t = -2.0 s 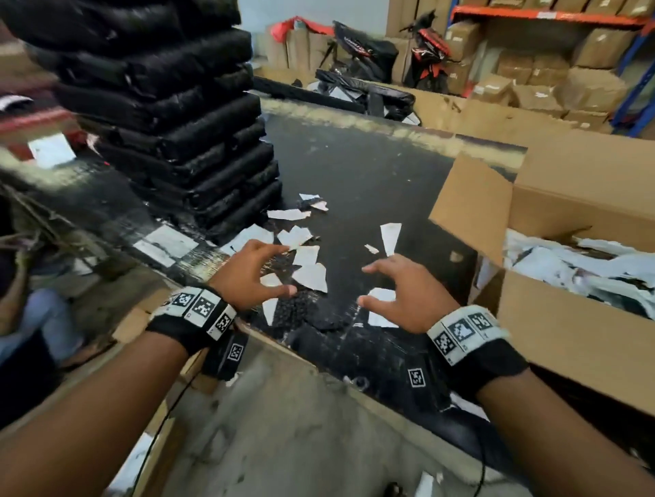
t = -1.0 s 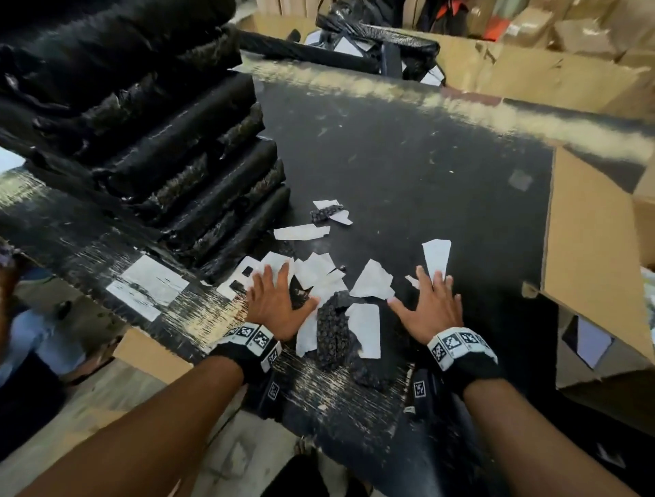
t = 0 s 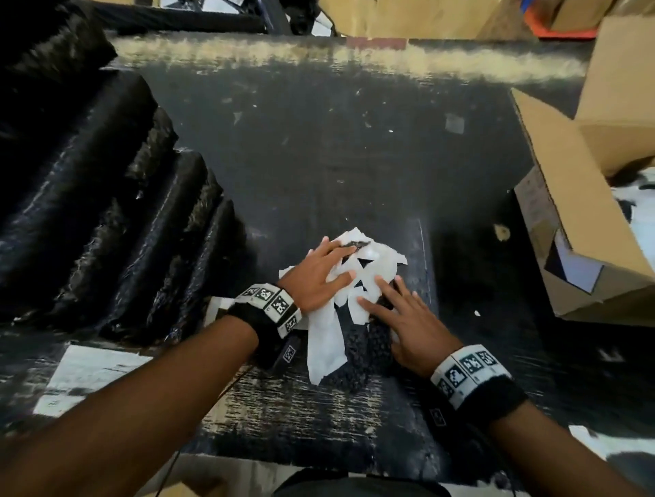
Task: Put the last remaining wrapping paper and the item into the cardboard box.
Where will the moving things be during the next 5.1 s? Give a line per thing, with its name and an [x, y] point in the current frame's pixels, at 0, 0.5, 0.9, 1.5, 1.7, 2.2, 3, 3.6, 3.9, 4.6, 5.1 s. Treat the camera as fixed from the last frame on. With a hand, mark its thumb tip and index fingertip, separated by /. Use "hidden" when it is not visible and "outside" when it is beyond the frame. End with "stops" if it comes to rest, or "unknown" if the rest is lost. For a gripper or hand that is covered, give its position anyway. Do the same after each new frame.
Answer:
bunch of white paper and black wrap scraps: [350, 302] [362, 301] [358, 296] [361, 292] [363, 287] [363, 288] [361, 280] [372, 277] [377, 274] [383, 268] [451, 300]
left hand: [352, 271]/[351, 247] [342, 362]/[342, 275] [338, 324]/[343, 224] [324, 344]/[325, 249] [346, 356]/[334, 269] [342, 351]/[354, 248] [349, 291]/[357, 288] [362, 291]/[370, 281] [354, 288]/[368, 284] [374, 270]/[378, 258] [409, 283]/[427, 270]
right hand: [390, 333]/[360, 296] [403, 351]/[382, 307] [382, 384]/[376, 275] [397, 340]/[407, 246] [371, 355]/[386, 271] [381, 351]/[369, 246] [359, 284]/[356, 279] [377, 287]/[367, 268] [378, 282]/[376, 280] [385, 274]/[383, 251] [439, 300]/[457, 268]

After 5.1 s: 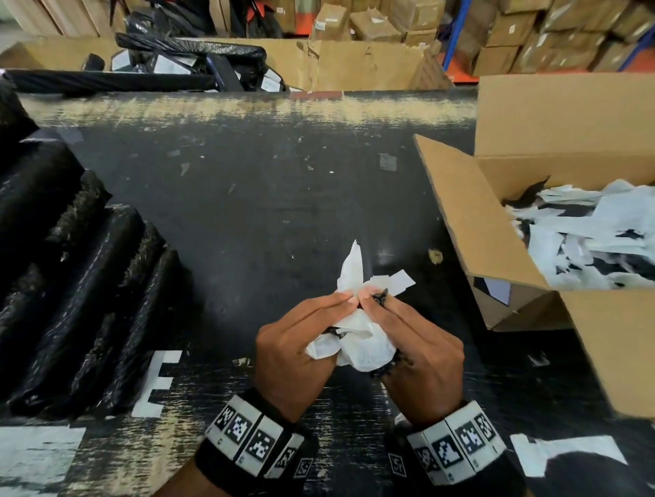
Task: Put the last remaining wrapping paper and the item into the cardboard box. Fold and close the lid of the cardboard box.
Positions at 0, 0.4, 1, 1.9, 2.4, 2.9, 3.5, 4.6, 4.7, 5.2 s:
bunch of white paper and black wrap scraps: [362, 328] [582, 382] outside [634, 222] [583, 231] [576, 234] [619, 224] outside stops
cardboard box: [573, 246] [573, 246] [573, 246] [573, 246] [573, 246] [573, 246] [573, 246] outside outside outside
left hand: [330, 316]/[342, 302] [541, 366]/[569, 353] outside [641, 240]/[602, 166] [567, 266]/[552, 194] [536, 250]/[520, 213] [615, 216]/[585, 197] [635, 273]/outside [551, 325]/[625, 283] outside/[626, 328]
right hand: [358, 328]/[368, 297] [579, 383]/[611, 351] outside outside/[651, 164] [650, 261]/[603, 209] outside/[603, 211] outside/[639, 191] outside outside outside

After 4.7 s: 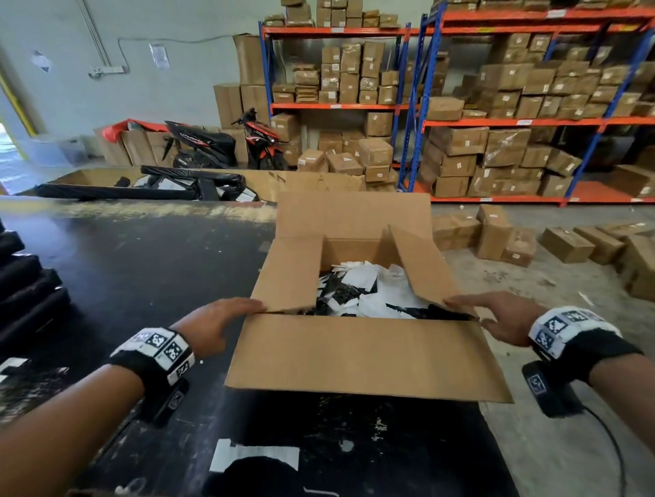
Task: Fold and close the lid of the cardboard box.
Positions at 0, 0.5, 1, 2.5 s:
left hand: [222, 331]/[268, 303] [241, 318]/[246, 328] [311, 303]/[304, 272] [296, 301]/[284, 272]
right hand: [481, 318]/[443, 294] [461, 324]/[455, 324] [440, 309]/[459, 286] [423, 303]/[417, 276]

